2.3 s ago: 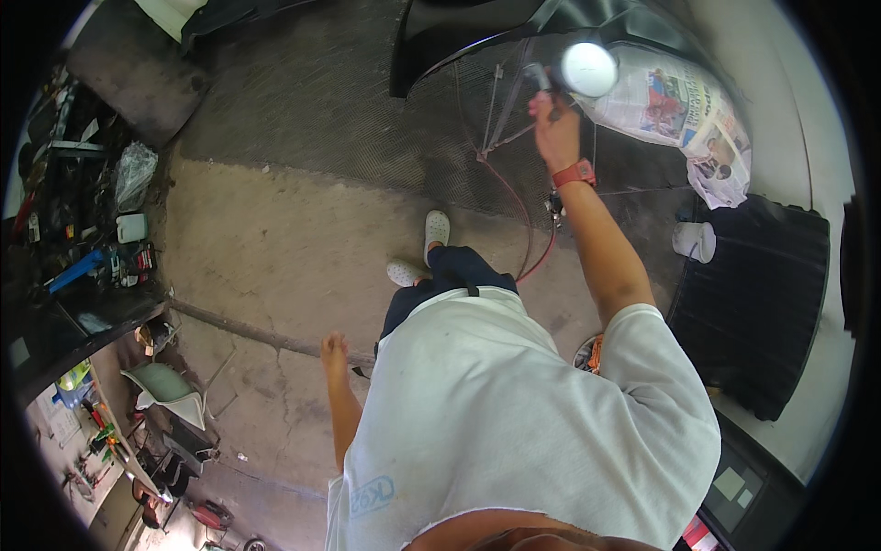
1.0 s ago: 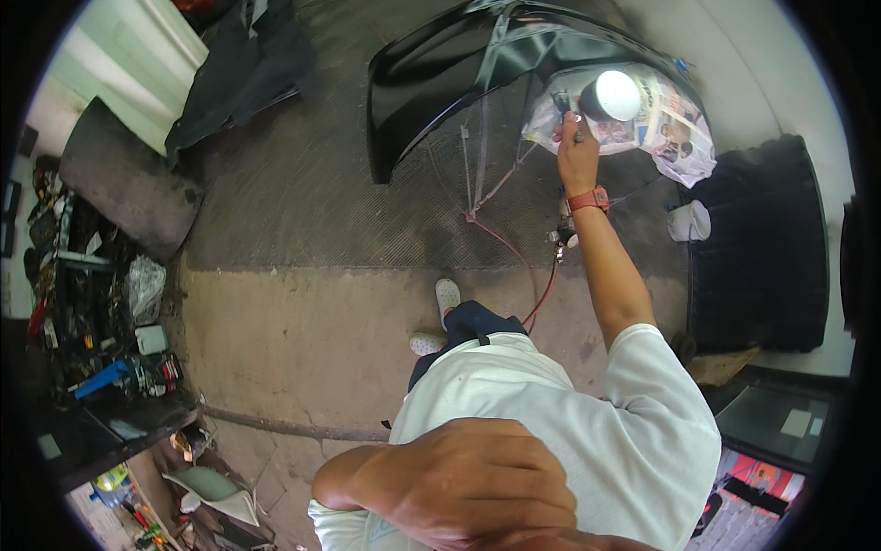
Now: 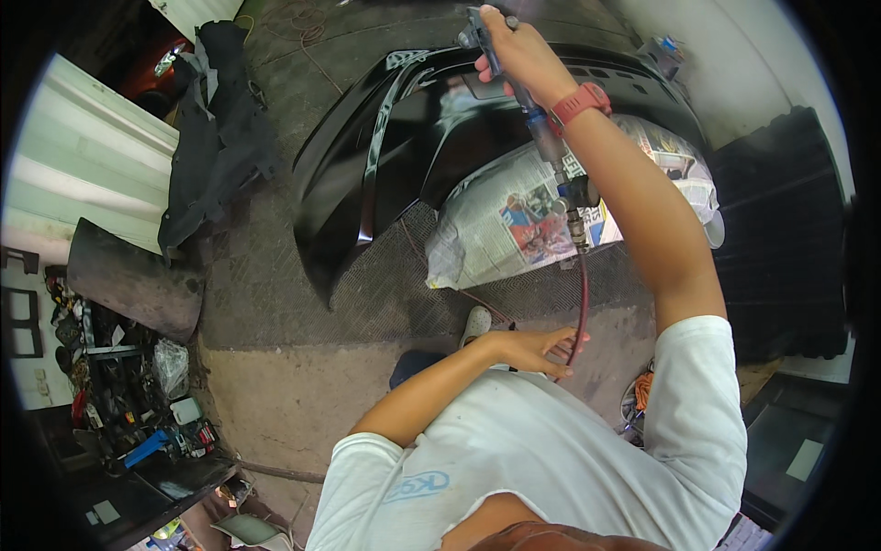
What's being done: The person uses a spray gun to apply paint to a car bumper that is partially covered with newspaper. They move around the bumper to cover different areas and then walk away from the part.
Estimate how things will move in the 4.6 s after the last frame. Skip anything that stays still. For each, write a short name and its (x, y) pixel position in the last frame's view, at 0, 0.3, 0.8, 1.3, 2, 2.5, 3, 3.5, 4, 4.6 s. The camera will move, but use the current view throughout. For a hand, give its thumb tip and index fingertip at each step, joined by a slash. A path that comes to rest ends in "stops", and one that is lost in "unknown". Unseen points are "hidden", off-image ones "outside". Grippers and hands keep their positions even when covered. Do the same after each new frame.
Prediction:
spray gun with metal paint cup: (485, 34) (453, 34) (442, 30) (427, 40) (460, 33) (532, 32) (622, 37) (662, 50) (661, 47) (626, 32)
round white paint cup lid: hidden hidden outside outside outside outside outside (669, 16) (665, 16) outside
long red air hose: (584, 310) (606, 265) (567, 228) (552, 224) (537, 129) (603, 175) (657, 240) (673, 260) (675, 248) (676, 230)
left hand: (568, 378)/(584, 336) (588, 367)/(614, 322) (548, 365)/(602, 334) (515, 369)/(588, 334) (383, 273)/(447, 231) (406, 266)/(469, 229) (422, 261)/(480, 231) (450, 266)/(497, 229) (474, 255)/(511, 220) (464, 255)/(504, 226)
right hand: (482, 12)/(482, 54) (444, 21)/(460, 64) (433, 16)/(450, 53) (419, 34)/(442, 68) (454, 22)/(476, 60) (527, 20)/(544, 58) (611, 28)/(627, 63) (652, 40)/(665, 72) (650, 38)/(660, 69) (615, 26)/(630, 54)

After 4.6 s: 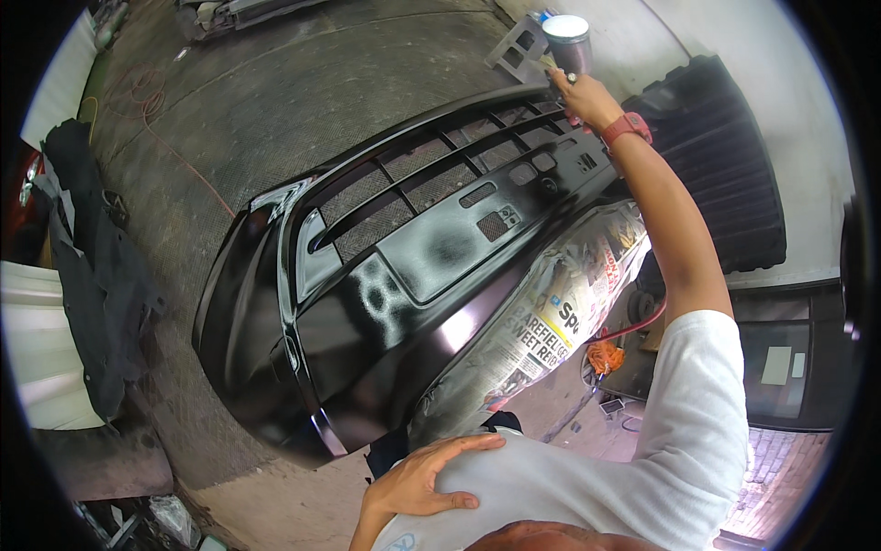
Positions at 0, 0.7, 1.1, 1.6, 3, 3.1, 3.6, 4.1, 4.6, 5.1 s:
spray gun with metal paint cup: (562, 74) (458, 114) (349, 171) (555, 74) (410, 118) (389, 127) (343, 154) (311, 151) (299, 461) outside
round white paint cup lid: (564, 26) (460, 32) (348, 64) (565, 19) hidden hidden hidden hidden (257, 486) outside
long red air hose: (636, 326) (614, 360) (569, 387) (632, 345) (598, 404) (594, 411) (559, 456) (535, 467) outside outside
left hand: (483, 503)/(495, 440) (468, 522)/(486, 455) (461, 530)/(480, 464) (481, 515)/(492, 451) (490, 534)/(500, 469) (486, 537)/(496, 472) unknown
right hand: (550, 70)/(564, 100) (449, 107)/(469, 143) (344, 162)/(369, 205) (543, 63)/(547, 91) (396, 99)/(412, 139) (373, 109)/(394, 149) (327, 133)/(353, 173) (270, 143)/(313, 162) (297, 509)/(276, 414) outside/(513, 523)

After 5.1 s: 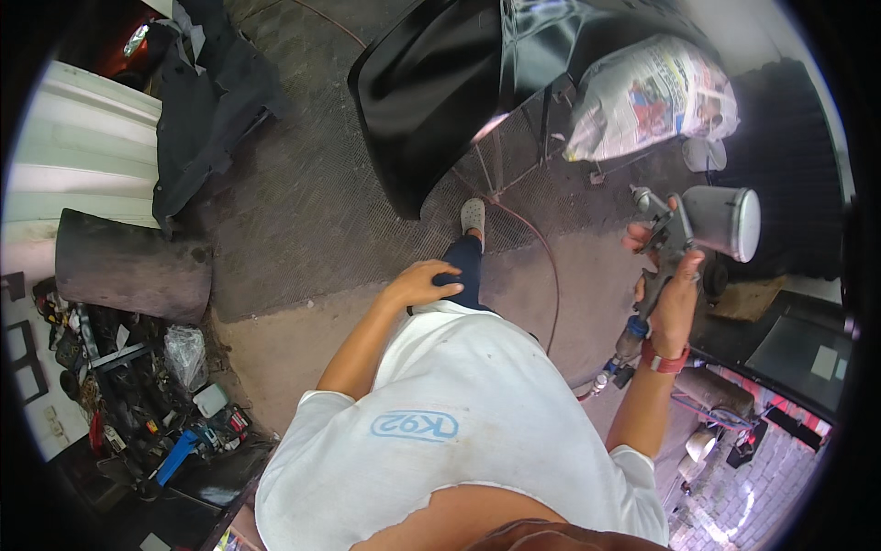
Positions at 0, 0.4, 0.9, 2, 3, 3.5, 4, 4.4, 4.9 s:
spray gun with metal paint cup: (677, 231) (561, 330) (438, 311) (316, 167) (292, 8) outside outside outside outside
round white paint cup lid: (746, 225) (603, 321) (497, 295) (360, 181) outside outside outside outside outside
long red air hose: (556, 282) (515, 290) (463, 266) (392, 265) (392, 67) (409, 53) (429, 40) (431, 25) (457, 49)
left hand: (461, 289)/(458, 271) (335, 337)/(337, 343) (280, 333)/(290, 337) (215, 198)/(219, 207) outside outside outside outside outside
right hand: (705, 250)/(669, 206) (557, 340)/(539, 338) (428, 318)/(433, 313) (305, 180)/(329, 172) (281, 18)/(297, 22) outside outside outside outside

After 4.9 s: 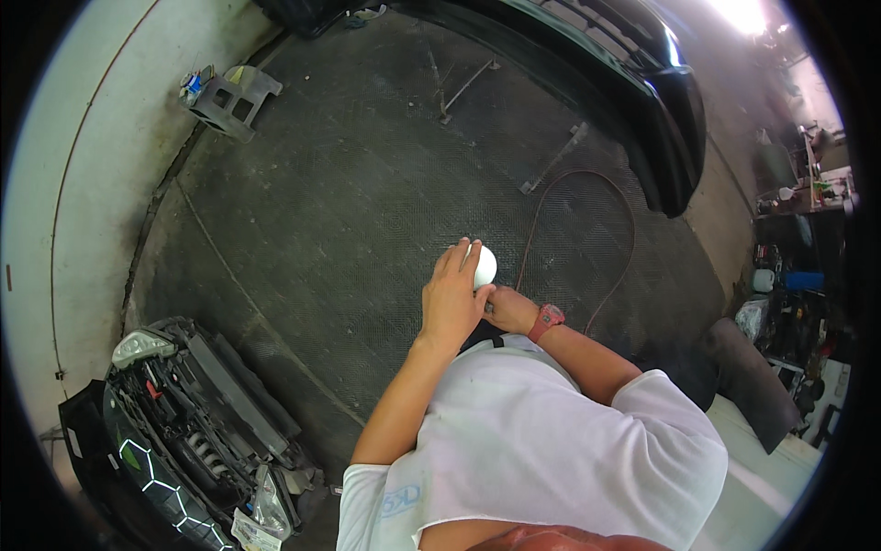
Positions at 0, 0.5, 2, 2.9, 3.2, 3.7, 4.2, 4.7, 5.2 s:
spray gun with metal paint cup: (483, 287) (455, 215) (433, 213) (433, 213) (433, 213) (433, 213) hidden hidden hidden
round white paint cup lid: (476, 266) (472, 210) (429, 194) (429, 194) (429, 194) (429, 194) hidden hidden hidden
long red air hose: (571, 172) (552, 167) (525, 277) stops
left hand: (492, 290)/(475, 241) (443, 330)/(424, 321) (422, 321)/(415, 311) (350, 295)/(343, 296) (468, 338)/(480, 332) outside outside outside outside
right hand: (473, 310)/(475, 297) (459, 236)/(454, 218) (473, 284)/(481, 269) (433, 429)/(438, 433) (452, 436)/(462, 437) (421, 476)/(422, 476) (392, 471)/(387, 470) (397, 498)/(386, 493) (407, 488)/(396, 478)

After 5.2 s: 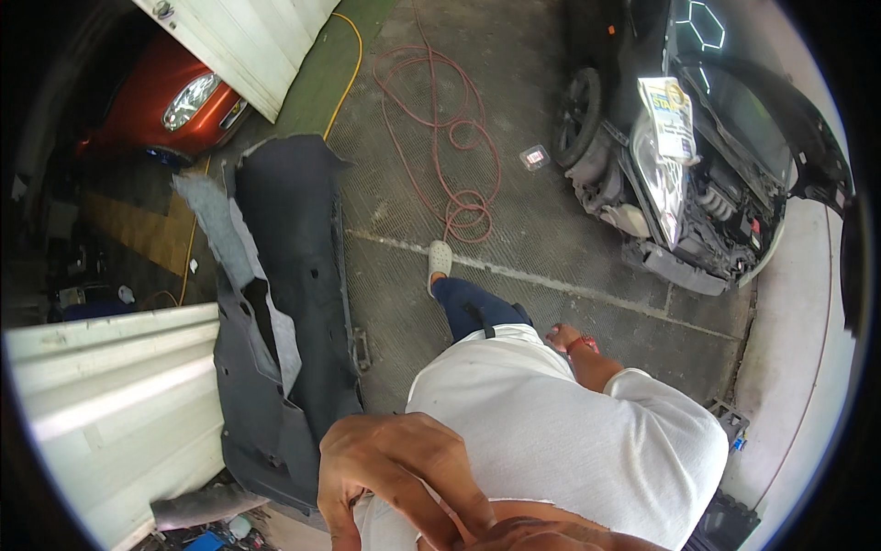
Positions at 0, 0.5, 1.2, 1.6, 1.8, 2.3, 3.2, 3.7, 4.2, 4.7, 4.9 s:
left hand: outside (242, 105)/(283, 82) (292, 12)/(294, 17) (306, 52)/(307, 58) (314, 36)/(314, 42) outside outside outside outside outside outside
right hand: (543, 335)/(552, 326) (459, 119)/(468, 116) (473, 94)/(489, 101) (436, 19)/(448, 26) outside outside outside outside outside outside outside

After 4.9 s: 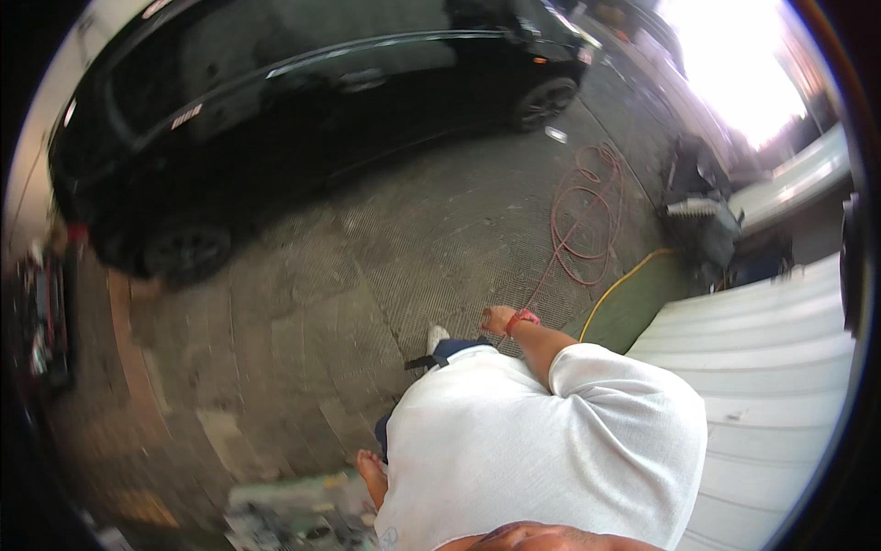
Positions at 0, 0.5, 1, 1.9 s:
left hand: (359, 450)/(360, 447) (357, 330)/(360, 335) (402, 196)/(399, 204) (540, 111)/(533, 117)
right hand: (479, 326)/(485, 313) (532, 304)/(539, 303) (559, 291)/(562, 300) (645, 174)/(645, 183)

